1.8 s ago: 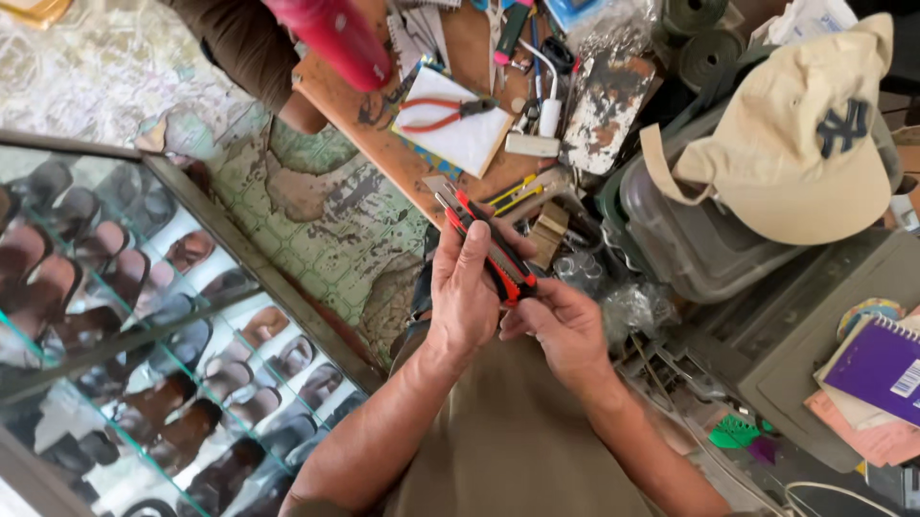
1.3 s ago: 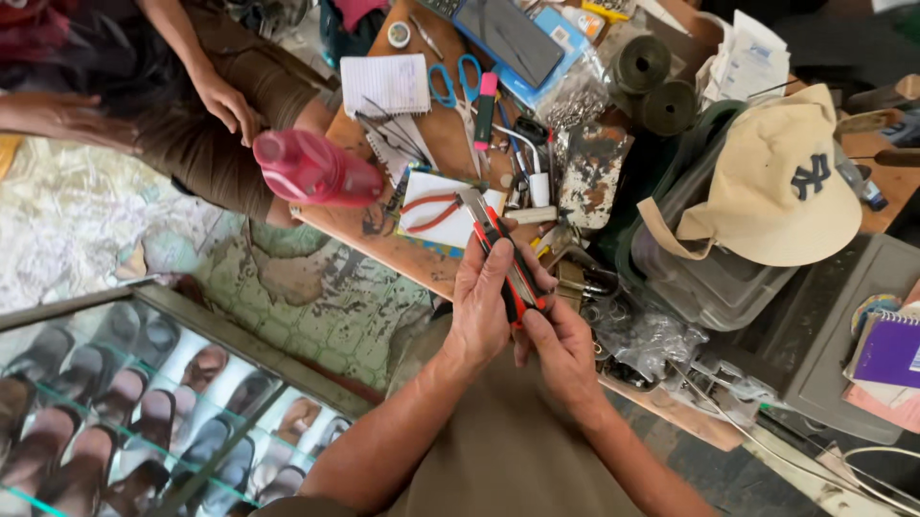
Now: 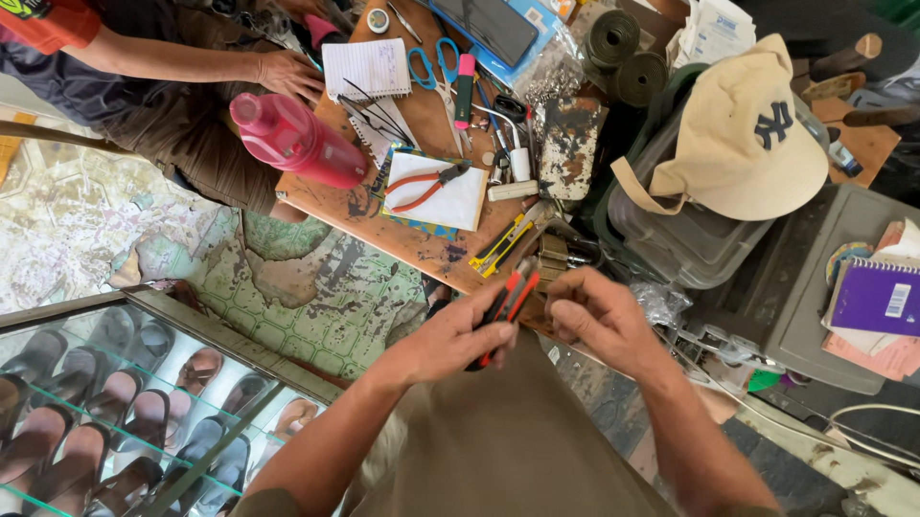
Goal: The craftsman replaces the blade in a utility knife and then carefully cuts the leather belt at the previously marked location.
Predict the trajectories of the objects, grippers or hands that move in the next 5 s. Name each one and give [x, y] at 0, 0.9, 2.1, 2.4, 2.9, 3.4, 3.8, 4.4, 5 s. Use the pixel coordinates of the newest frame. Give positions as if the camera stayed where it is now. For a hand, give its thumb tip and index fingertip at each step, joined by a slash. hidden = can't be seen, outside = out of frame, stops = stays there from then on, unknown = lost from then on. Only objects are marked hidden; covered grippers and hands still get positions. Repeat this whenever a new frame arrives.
red and black utility knife: [503, 312] [493, 404] [513, 377] [522, 286] [494, 264] [466, 287] [466, 286] [437, 271] [472, 263]
short used blade: [525, 270] hidden hidden hidden [511, 296] [490, 315] hidden hidden hidden
black knife end cap: [479, 360] hidden hidden [520, 340] hidden hidden hidden hidden hidden
left hand: [512, 336]/[538, 294] [511, 427]/[481, 417] [535, 399]/[512, 400] [539, 278]/[545, 276] [499, 249]/[509, 246] [464, 270]/[479, 263] [476, 276]/[482, 269] [448, 269]/[447, 264] [483, 252]/[489, 253]
right hand: [554, 315]/[547, 305] [522, 419]/[551, 416] [551, 382]/[576, 396] [594, 277]/[573, 294] [521, 325]/[518, 324] [511, 317]/[506, 304] [478, 294]/[491, 308] [447, 286]/[453, 280] [486, 275]/[485, 286]

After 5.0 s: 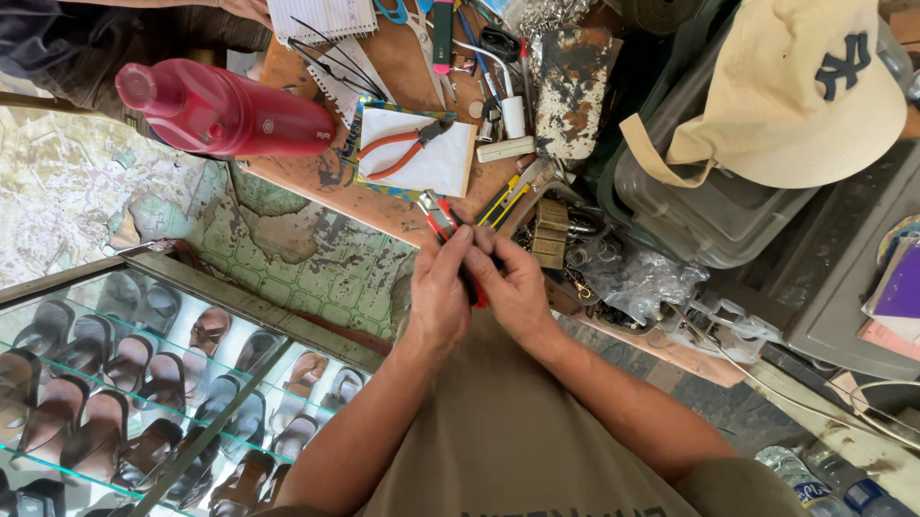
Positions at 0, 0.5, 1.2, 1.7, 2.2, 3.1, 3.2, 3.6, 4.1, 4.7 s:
red and black utility knife: [454, 247] [457, 228] [442, 241] [380, 231] [447, 261] [374, 303] [364, 315] [384, 373] [310, 366] [316, 220]
short used blade: hidden hidden [461, 264] [541, 243] [503, 256] [403, 283] [391, 295] [405, 359] [364, 302] [414, 287]
black blade slider: hidden hidden [484, 281] [560, 284] [524, 286] [499, 267] [489, 275] [452, 339] [440, 337] [426, 333]
left hand: [465, 236]/[472, 236] [475, 216]/[470, 214] [454, 230]/[449, 228] [376, 213]/[375, 209] [501, 276]/[485, 256] [406, 293]/[398, 296] [393, 301]/[386, 306] [405, 366]/[399, 368] [310, 358]/[312, 352] [308, 223]/[308, 203]
right hand: [471, 260]/[472, 270] [484, 258]/[477, 258] [486, 285]/[481, 294] [560, 273]/[549, 265] [521, 289]/[513, 276] [499, 272]/[491, 258] [490, 285]/[481, 270] [431, 362]/[432, 360] [383, 322]/[383, 323] [419, 311]/[421, 316]

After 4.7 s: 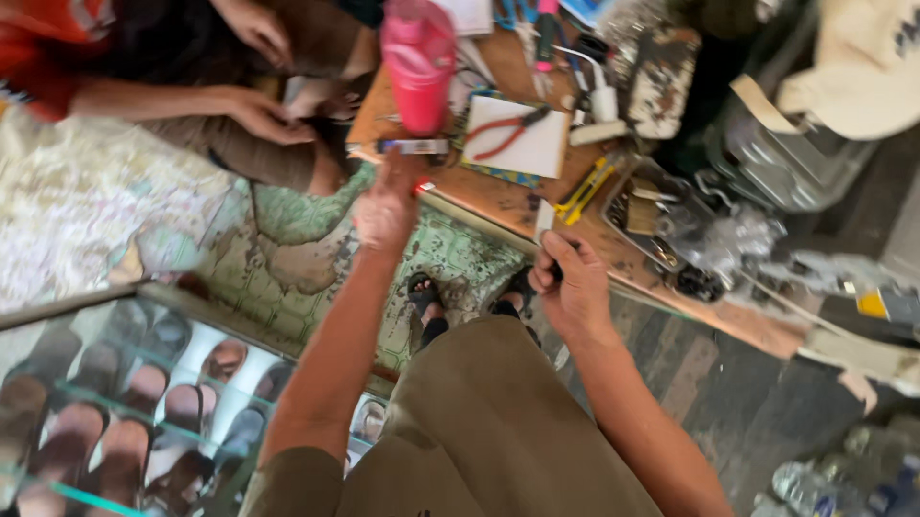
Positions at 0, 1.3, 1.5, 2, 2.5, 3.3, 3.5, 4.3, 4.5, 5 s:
red and black utility knife: [413, 191] outside outside outside outside stops
short used blade: [545, 220] outside outside outside outside outside outside outside outside outside
black blade slider: [555, 267] outside outside outside outside stops
translucent plastic blade case: [414, 146] outside outside outside outside outside outside outside outside outside
dark blue blade case cap: [388, 146] outside outside outside outside outside outside outside outside outside
left hand: [413, 188]/[417, 166] outside outside outside outside outside outside outside outside outside
right hand: [550, 244]/[553, 247] outside outside outside outside outside outside outside outside outside

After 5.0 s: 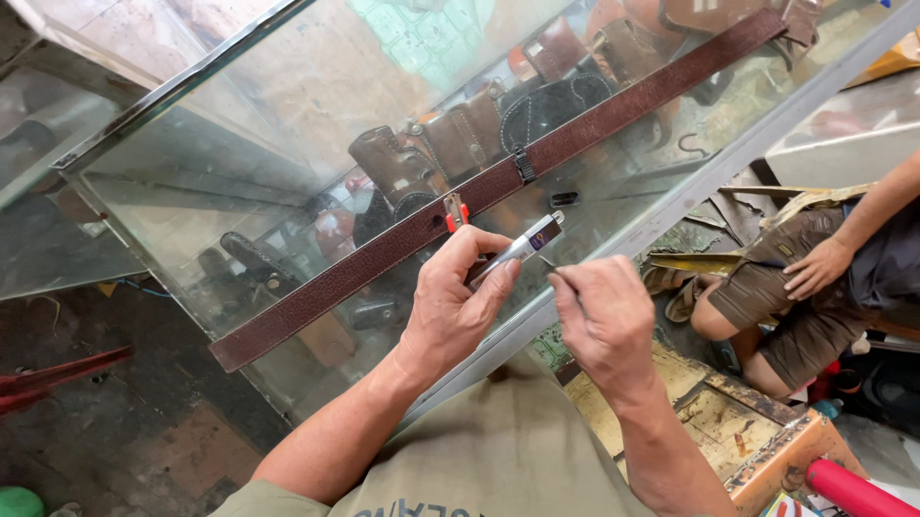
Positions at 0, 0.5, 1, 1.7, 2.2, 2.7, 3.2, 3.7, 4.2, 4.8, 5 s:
short used blade: [551, 264] [550, 261] [546, 257] [580, 256] [561, 248] [544, 241] [533, 247] [520, 243] [515, 243] stops
translucent plastic blade case: [512, 254] [513, 264] [512, 263] [513, 272] [531, 286] [486, 239] [484, 249] stops
dark blue blade case cap: [545, 233] [551, 240] [549, 239] [552, 257] [569, 269] [508, 217] [514, 232] [513, 239] stops
left hand: [513, 270]/[516, 258] [522, 274]/[524, 267] [519, 273]/[521, 267] [518, 286]/[523, 278] [541, 295]/[535, 294] [486, 253]/[490, 248] [496, 263]/[498, 257] stops
right hand: [556, 281]/[551, 281] [553, 276]/[555, 274] [550, 273]/[552, 274] [591, 246]/[562, 238] [574, 255]/[566, 275] [535, 252]/[548, 243] [537, 258]/[536, 247] [525, 255]/[526, 252] [521, 254]/[520, 253] [517, 256]/[516, 258] [519, 259]/[519, 262]

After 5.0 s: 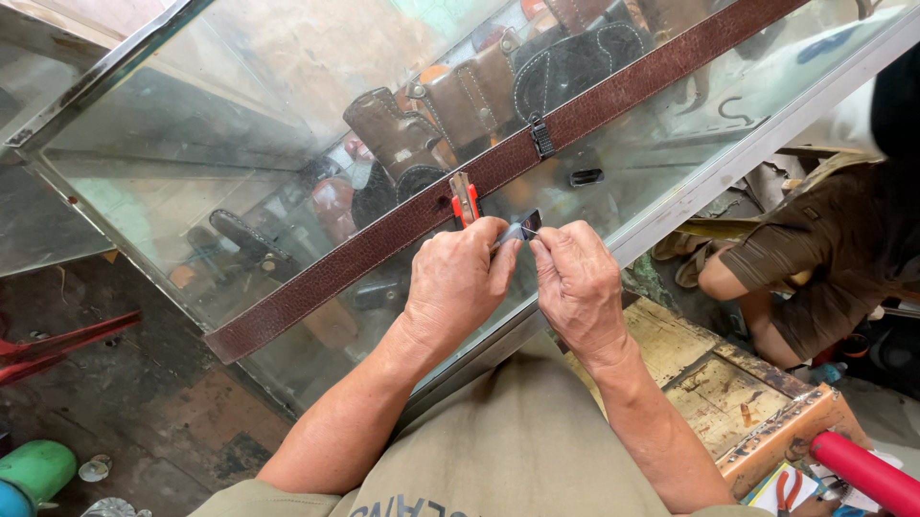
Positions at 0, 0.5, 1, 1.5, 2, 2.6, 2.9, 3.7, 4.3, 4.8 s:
short used blade: [530, 233] [538, 248] [539, 237] [541, 226] [542, 214] stops
translucent plastic blade case: [505, 238] [509, 239] [549, 314] [546, 327] [508, 293] [579, 309] [586, 313] [542, 311] stops
dark blue blade case cap: [530, 223] [531, 221] [568, 299] [653, 318] [616, 220] stops
long new snap-off blade: hidden hidden hidden hidden [526, 278] [551, 280] [582, 273] [589, 259] [584, 257] [629, 243]
left hand: [514, 254]/[507, 241] [513, 252]/[508, 244] [546, 315]/[553, 308] [538, 333]/[543, 335] [507, 305]/[513, 284] [536, 304]/[528, 298] [546, 308]/[557, 287] [538, 298]/[549, 276] [539, 294]/[547, 272] [532, 291]/[545, 268]
right hand: [539, 248]/[538, 251] [548, 263]/[540, 266] [566, 296]/[565, 321] [663, 307]/[652, 343] [593, 249]/[555, 228] [574, 271]/[568, 259] [616, 258]/[626, 261] [631, 234]/[636, 257] [620, 237]/[632, 251] [700, 217]/[690, 215]

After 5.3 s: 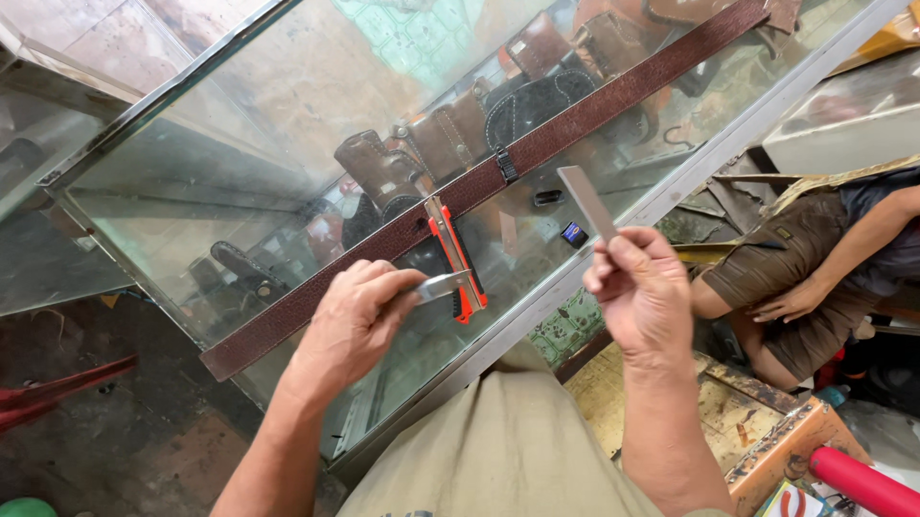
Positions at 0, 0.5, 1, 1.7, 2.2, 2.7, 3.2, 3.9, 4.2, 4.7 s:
red and black utility knife: [456, 260] [456, 260] [456, 260] [456, 260] [456, 260] [456, 260] [456, 260] [456, 260] [454, 262] [457, 239]
black blade slider: [506, 167] [506, 167] [506, 167] [506, 167] [506, 167] [497, 179] [499, 249] [506, 262] [539, 278] [568, 314]
translucent plastic blade case: [417, 293] [394, 300] [360, 315] stops
long new snap-off blade: [591, 210] [537, 253] [506, 267] [408, 231] [436, 242] [428, 216] [451, 206] [478, 213] [529, 213] [558, 248]
left hand: [420, 305]/[426, 293] [395, 307]/[402, 291] [522, 293]/[513, 294] [426, 249]/[420, 260] [449, 260]/[442, 266] [445, 235]/[441, 241] [471, 225]/[468, 232] [490, 240]/[474, 252] [481, 256]/[428, 212] [471, 215]/[474, 212]
right hand: [614, 249]/[623, 244] [568, 288]/[568, 283] [535, 304]/[537, 299] [533, 261]/[530, 259] [601, 230]/[598, 223] [498, 198]/[507, 189] [501, 268]/[518, 266] [508, 267]/[510, 259] [541, 265]/[540, 265] [570, 301]/[562, 302]

